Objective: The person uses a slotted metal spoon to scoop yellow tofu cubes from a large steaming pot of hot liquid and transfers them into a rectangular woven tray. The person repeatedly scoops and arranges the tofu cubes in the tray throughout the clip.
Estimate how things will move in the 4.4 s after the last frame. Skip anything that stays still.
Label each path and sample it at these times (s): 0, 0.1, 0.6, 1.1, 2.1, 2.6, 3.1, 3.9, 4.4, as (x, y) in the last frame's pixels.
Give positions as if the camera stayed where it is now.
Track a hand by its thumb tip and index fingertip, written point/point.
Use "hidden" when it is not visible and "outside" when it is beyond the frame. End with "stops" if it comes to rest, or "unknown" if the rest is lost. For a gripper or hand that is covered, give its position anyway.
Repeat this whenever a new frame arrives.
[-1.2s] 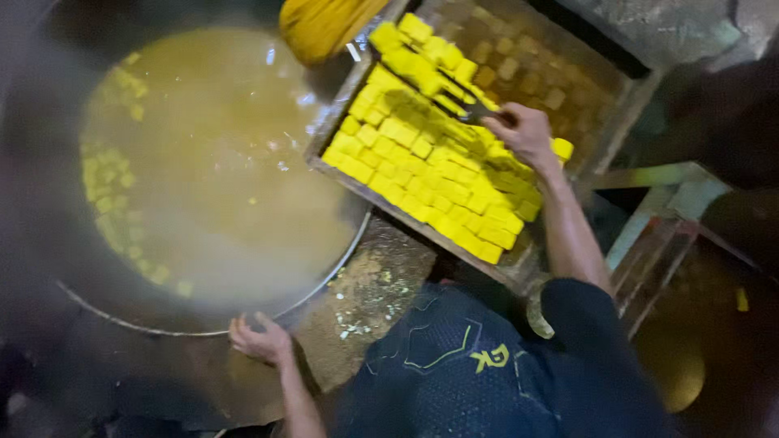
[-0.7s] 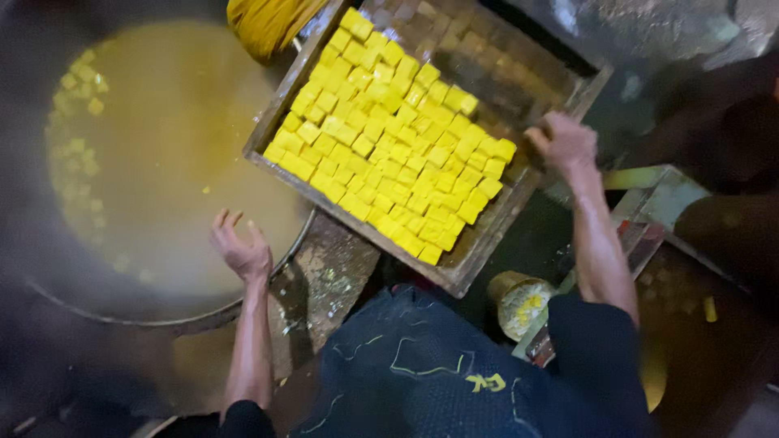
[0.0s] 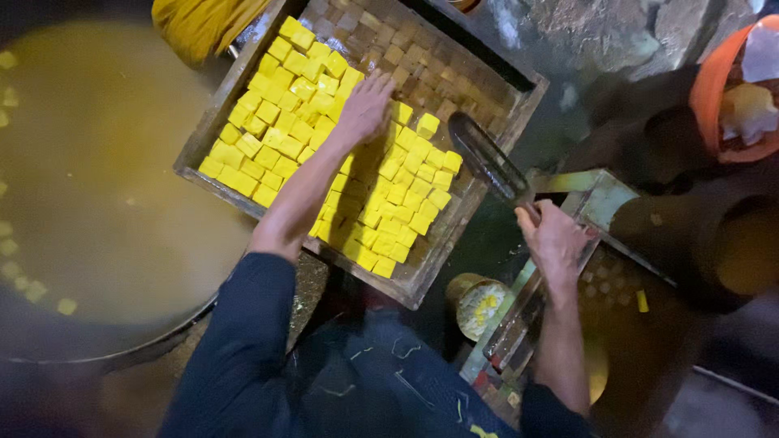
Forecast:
slotted metal spoon: (489, 164) (483, 166) (457, 142) (87, 169) (7, 169) outside (58, 77) (12, 160) (49, 216)
scoop of yellow tofu cubes: hidden hidden hidden hidden hidden outside (76, 70) (44, 151) (60, 219)
left hand: (395, 103)/(398, 73) (400, 100)/(397, 80) (219, 209)/(204, 188) (147, 294)/(107, 301) (176, 298)/(145, 305) (172, 303)/(137, 310) (186, 310)/(151, 316) (122, 316)/(99, 318) (116, 326)/(86, 327)
right hand: (517, 210)/(533, 214) (506, 211)/(524, 212) (482, 191)/(497, 189) (167, 185)/(187, 195) (9, 173)/(46, 167) (57, 156)/(77, 161) (71, 83)/(104, 77) (66, 171)/(101, 173) (46, 221)/(74, 202)

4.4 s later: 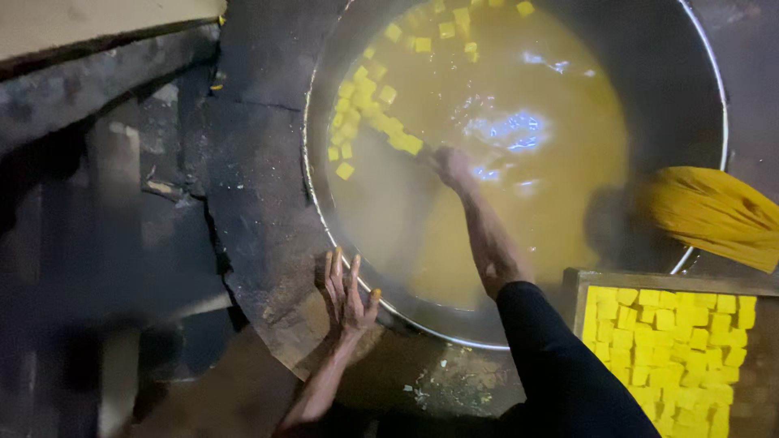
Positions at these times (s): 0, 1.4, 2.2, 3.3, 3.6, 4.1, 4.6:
slotted metal spoon: (414, 147) outside outside outside outside (419, 224) (366, 177)
scoop of yellow tofu cubes: (397, 135) outside outside hidden hidden hidden hidden
left hand: (373, 289)/(353, 255) (529, 388)/(545, 368) outside outside (549, 361)/(549, 354) (344, 256)/(328, 236) (362, 274)/(341, 251)
right hand: (413, 152)/(432, 156) outside outside outside outside (451, 268)/(462, 267) (374, 196)/(380, 193)

